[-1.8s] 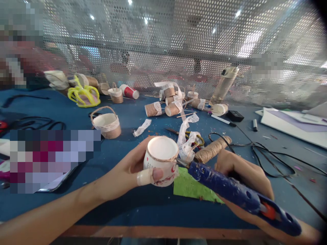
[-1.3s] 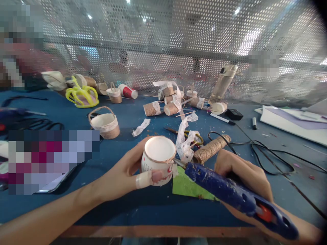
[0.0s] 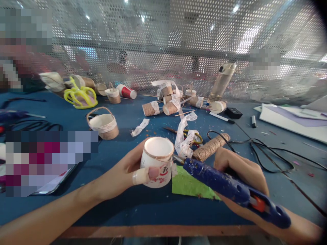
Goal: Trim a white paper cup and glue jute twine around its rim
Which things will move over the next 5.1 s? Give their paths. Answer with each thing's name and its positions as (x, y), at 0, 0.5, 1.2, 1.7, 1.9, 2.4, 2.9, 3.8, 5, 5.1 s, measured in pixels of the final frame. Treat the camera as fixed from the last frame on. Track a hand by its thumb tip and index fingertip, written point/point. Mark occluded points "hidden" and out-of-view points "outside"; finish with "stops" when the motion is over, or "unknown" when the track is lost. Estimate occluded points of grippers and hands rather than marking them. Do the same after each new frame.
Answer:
white paper cup: (157, 163) (157, 163) (157, 164) (157, 165) (157, 165) (157, 164) (156, 164) (157, 161) (159, 171) (159, 170)
blue hot glue gun: (231, 189) (230, 187) (231, 187) (229, 185) (229, 188) (229, 185) (209, 159) (206, 165) (207, 156) (206, 156)
left hand: (160, 170)/(166, 147) (160, 171)/(166, 149) (161, 170)/(168, 150) (159, 170)/(168, 152) (160, 170)/(169, 152) (160, 167)/(169, 154) (167, 167)/(165, 149) (169, 165)/(163, 146) (169, 177)/(170, 154) (168, 177)/(170, 154)
right hand: (209, 171)/(227, 183) (210, 173)/(226, 182) (207, 175)/(225, 183) (208, 174)/(226, 181) (208, 175)/(225, 182) (208, 174)/(224, 181) (182, 167)/(198, 160) (180, 172)/(189, 165) (180, 167)/(189, 161) (180, 167)/(189, 161)

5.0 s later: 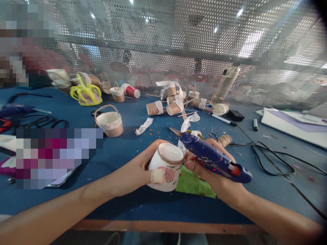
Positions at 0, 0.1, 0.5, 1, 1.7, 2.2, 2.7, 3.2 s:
blue hot glue gun: (213, 155) (212, 155) (212, 152) (209, 152) (209, 152) (207, 151) stops
left hand: (177, 173)/(175, 152) (176, 173)/(176, 152) (175, 173)/(177, 154) (174, 177)/(176, 158) (175, 178)/(179, 160) (176, 175)/(176, 159) (173, 166)/(178, 151) (177, 169)/(180, 151)

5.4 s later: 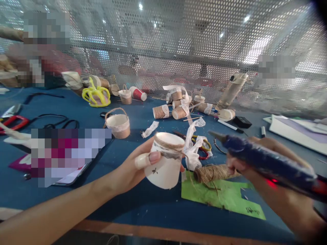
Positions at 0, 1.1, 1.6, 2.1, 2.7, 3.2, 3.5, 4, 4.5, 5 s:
white paper cup: (166, 161) (173, 163) (173, 162) (171, 165) stops
blue hot glue gun: (268, 163) (249, 201) (248, 197) (246, 197) (247, 195) (243, 197) (245, 196) (246, 191) (243, 184) (242, 158)
left hand: (158, 155)/(178, 145) (173, 168)/(177, 145) (171, 163)/(180, 148) (172, 168)/(180, 150) (170, 165)/(180, 150) (171, 167)/(177, 151) (172, 167)/(178, 153) (171, 165)/(180, 154) (173, 163)/(183, 155) (173, 164)/(181, 152)
right hand: (232, 166)/(243, 170) (224, 177)/(242, 193) (222, 177)/(241, 190) (221, 179)/(240, 191) (223, 179)/(244, 190) (221, 183)/(238, 191) (221, 179)/(241, 189) (220, 183)/(240, 187) (219, 176)/(238, 184) (213, 162)/(225, 164)

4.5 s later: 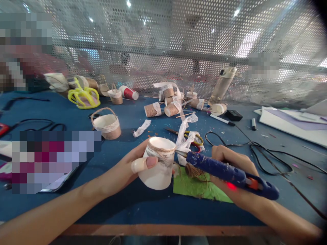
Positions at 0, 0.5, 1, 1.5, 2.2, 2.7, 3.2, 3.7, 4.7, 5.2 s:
white paper cup: (158, 163) (160, 163) (162, 163) (162, 164) (164, 168) (165, 171) (166, 171) (165, 171) (166, 170) (159, 163)
blue hot glue gun: (229, 174) (227, 149) (206, 153) (212, 150) (214, 150) (210, 149) (207, 146) (214, 148) (206, 165) (223, 155)
left hand: (157, 159)/(170, 151) (159, 161)/(169, 148) (162, 160)/(168, 145) (163, 163)/(169, 148) (166, 169)/(171, 150) (165, 174)/(172, 156) (172, 173)/(176, 158) (175, 173)/(175, 160) (178, 173)/(179, 158) (163, 156)/(173, 151)
right hand: (207, 169)/(224, 175) (201, 156)/(212, 157) (179, 166)/(186, 155) (184, 160)/(192, 158) (185, 159)/(196, 159) (185, 162)/(193, 157) (182, 163)/(189, 157) (189, 153)/(192, 149) (183, 170)/(188, 166) (194, 155)/(201, 155)

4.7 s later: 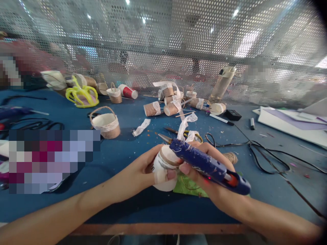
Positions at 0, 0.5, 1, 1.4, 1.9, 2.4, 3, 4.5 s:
white paper cup: (166, 169) (158, 163) (155, 162) (158, 164) stops
blue hot glue gun: (205, 164) (223, 154) (234, 171) (230, 179) (233, 184) (233, 183) (230, 184) (228, 184)
left hand: (178, 172)/(179, 157) (163, 156)/(173, 150) (153, 159)/(169, 148) (154, 165)/(169, 149) (156, 166)/(168, 147) (160, 169)/(168, 148) (160, 170)/(167, 145) (162, 165)/(167, 151)
right hand: (183, 169)/(187, 165) (194, 154)/(201, 155) (206, 171)/(217, 169) (207, 177)/(222, 177) (206, 177)/(223, 180) (209, 176)/(225, 180) (209, 172)/(224, 181) (207, 175)/(220, 179)

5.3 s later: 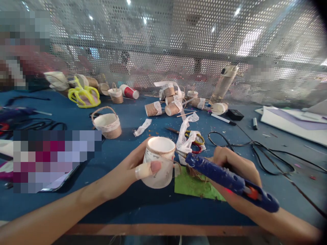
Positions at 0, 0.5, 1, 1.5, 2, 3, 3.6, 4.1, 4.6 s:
white paper cup: (159, 163) (160, 162) (162, 163) (163, 166) (165, 170) (164, 173) (164, 173) (161, 167) (156, 163)
blue hot glue gun: (228, 180) (222, 153) (206, 154) (213, 148) (213, 149) (210, 145) (210, 148) (216, 149) (223, 164)
left hand: (160, 164)/(169, 150) (165, 162)/(169, 146) (168, 163)/(170, 146) (169, 167)/(172, 150) (169, 174)/(175, 151) (165, 173)/(174, 156) (166, 170)/(176, 154) (161, 166)/(174, 151) (154, 156)/(173, 149)
right hand: (209, 173)/(222, 176) (194, 156)/(194, 154) (180, 168)/(191, 170) (184, 162)/(196, 166) (184, 163)/(197, 170) (186, 163)/(200, 170) (185, 164)/(198, 171) (189, 162)/(197, 166) (197, 174)/(198, 173)

